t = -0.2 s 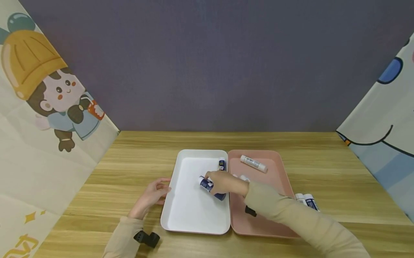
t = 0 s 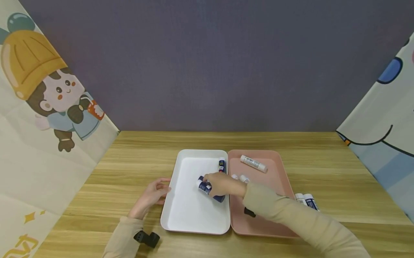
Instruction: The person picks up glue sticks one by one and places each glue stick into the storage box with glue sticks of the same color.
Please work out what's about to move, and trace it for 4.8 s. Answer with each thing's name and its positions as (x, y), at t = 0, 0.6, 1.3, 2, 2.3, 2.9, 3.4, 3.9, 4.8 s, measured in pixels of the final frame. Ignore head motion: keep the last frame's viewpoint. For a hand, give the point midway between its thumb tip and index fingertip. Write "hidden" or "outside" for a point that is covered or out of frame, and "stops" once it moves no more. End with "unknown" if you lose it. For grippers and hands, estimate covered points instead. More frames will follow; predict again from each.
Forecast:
blue glue stick: (211, 191) (209, 197) (194, 219) stops
right hand: (208, 191) (207, 197) (208, 195) (216, 184) (226, 180) (249, 172) (271, 174) (289, 177) (313, 190)

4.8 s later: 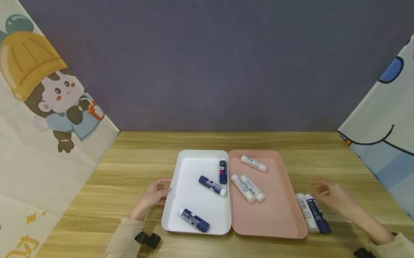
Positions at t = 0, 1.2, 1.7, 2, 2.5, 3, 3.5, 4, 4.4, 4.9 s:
blue glue stick: (318, 214) (318, 214) (319, 214) (320, 214) (321, 211) (321, 207) (320, 200) (312, 191) (301, 185) (282, 179)
right hand: (314, 190) (318, 204) (318, 204) (318, 204) (319, 200) (319, 196) (317, 189) (309, 181) (298, 176) (277, 171)

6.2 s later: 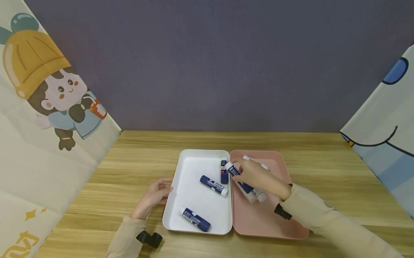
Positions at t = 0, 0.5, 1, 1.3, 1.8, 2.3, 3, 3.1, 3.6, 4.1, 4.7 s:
blue glue stick: (239, 178) (229, 177) (221, 181) (214, 187) (209, 194) (208, 200) stops
right hand: (234, 170) (223, 172) (214, 175) (209, 181) (203, 191) (201, 196) (200, 198) (201, 197) (207, 197) (221, 195) (243, 191)

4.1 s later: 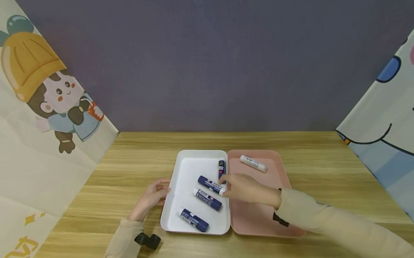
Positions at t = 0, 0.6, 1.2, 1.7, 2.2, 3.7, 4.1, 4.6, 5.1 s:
white glue stick: hidden hidden (310, 214) (310, 214) (310, 214) (310, 214) (309, 212) (309, 209) (307, 202)
right hand: (223, 191) (244, 186) (266, 186) (283, 186) (296, 188) (306, 201) (306, 201) (307, 198) (305, 191)

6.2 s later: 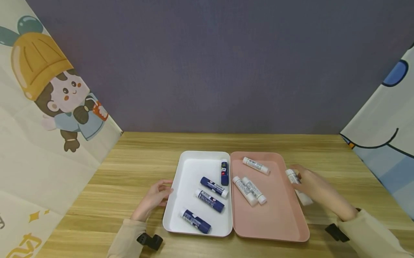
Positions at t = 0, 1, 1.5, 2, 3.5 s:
white glue stick: (299, 187) (280, 179) (272, 180) (267, 182) (263, 182)
right hand: (294, 177) (273, 170) (266, 171) (262, 175) (258, 177)

